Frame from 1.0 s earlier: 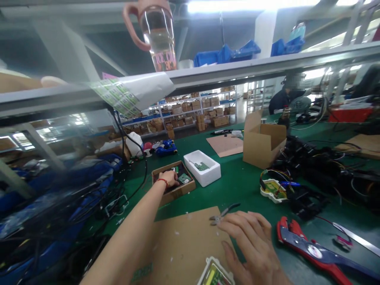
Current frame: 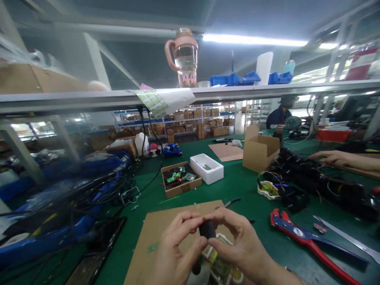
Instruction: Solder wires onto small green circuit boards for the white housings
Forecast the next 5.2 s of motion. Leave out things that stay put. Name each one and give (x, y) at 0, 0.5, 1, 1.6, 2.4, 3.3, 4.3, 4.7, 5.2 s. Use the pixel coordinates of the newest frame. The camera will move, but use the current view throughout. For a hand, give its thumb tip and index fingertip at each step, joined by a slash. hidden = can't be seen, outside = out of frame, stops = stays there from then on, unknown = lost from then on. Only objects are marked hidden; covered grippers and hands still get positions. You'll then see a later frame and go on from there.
black heat-shrink sleeve: (207, 230) (207, 235) (183, 238) (188, 252) (194, 255) (207, 246) (226, 233) (226, 240) (225, 239)
left hand: (206, 240)/(208, 223) (205, 246)/(206, 233) (179, 244)/(187, 238) (185, 258)/(189, 258) (191, 259)/(195, 259) (211, 259)/(219, 246) (227, 254)/(226, 267) (224, 251)/(223, 264) (221, 251)/(217, 241)
right hand: (210, 240)/(204, 222) (209, 246)/(204, 230) (214, 270)/(211, 257) (213, 259)/(214, 259) (214, 259)/(214, 260) (226, 269)/(218, 241) (228, 236)/(226, 226) (226, 240)/(227, 233) (227, 250)/(227, 238)

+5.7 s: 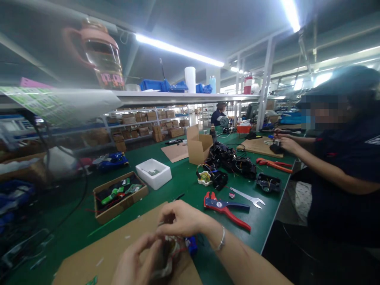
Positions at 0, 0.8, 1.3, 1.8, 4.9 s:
white housing with wired electronics: (167, 257) (143, 200) outside hidden outside
blue battery pack: (191, 244) (195, 240) outside outside outside
small green circuit board: hidden (124, 159) (57, 242) outside outside
right hand: (157, 234)/(161, 230) (171, 211)/(160, 195) outside outside outside

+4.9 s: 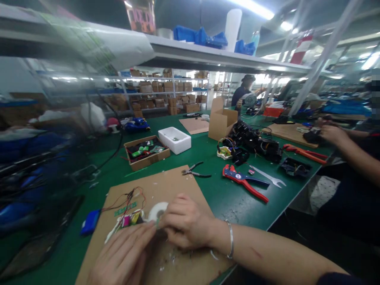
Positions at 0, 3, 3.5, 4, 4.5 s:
small green circuit board: (158, 223) hidden (162, 220) (161, 212) (165, 219)
black plastic housing with wires: hidden (223, 202) (203, 191) stops
right hand: (168, 229)/(163, 229) (210, 166)/(210, 177) (167, 203)/(168, 213) (166, 208)/(171, 224) (166, 209)/(167, 221)

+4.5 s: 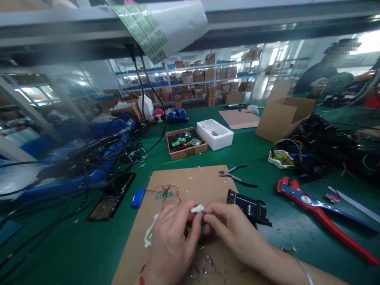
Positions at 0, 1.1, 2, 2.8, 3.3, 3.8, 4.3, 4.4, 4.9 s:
black plastic housing with wires: (248, 208) (248, 208) (248, 208) (248, 208) (249, 198) (259, 230) (248, 206) stops
left hand: (199, 215)/(200, 208) (198, 217)/(203, 219) (192, 233)/(202, 231) (192, 234)/(204, 228) (195, 234)/(204, 229) (195, 236)/(204, 230) (193, 234)/(202, 230) (194, 235)/(201, 231) (101, 186)/(98, 185)
right hand: (203, 215)/(203, 229) (205, 211)/(204, 216) (210, 213)/(209, 216) (211, 211)/(214, 215) (244, 168)/(249, 172) (230, 209)/(234, 215) (214, 227)/(210, 233) (214, 228)/(209, 233) (212, 224)/(208, 232)

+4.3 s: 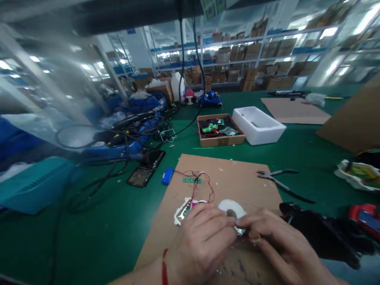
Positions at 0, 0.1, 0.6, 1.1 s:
blue-handled soldering iron: hidden hidden (121, 161) (88, 208)
left hand: (229, 234)/(240, 234) (230, 235)/(239, 235) (138, 157)/(135, 156) (100, 188)/(103, 194)
right hand: (254, 235)/(251, 241) (253, 235)/(249, 240) (253, 231)/(248, 239) (251, 231)/(245, 235)

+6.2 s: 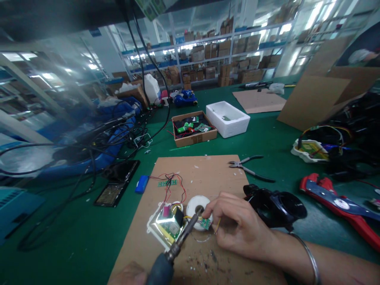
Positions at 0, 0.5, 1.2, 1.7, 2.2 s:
small green circuit board: (205, 224) (206, 224) (214, 223) (213, 223) (206, 224)
blue-handled soldering iron: hidden hidden (195, 207) (192, 209) (184, 211)
right hand: (222, 225)/(217, 229) (224, 228)/(213, 220) (221, 222)/(218, 226) (220, 227)/(214, 226) (220, 227)/(220, 232)

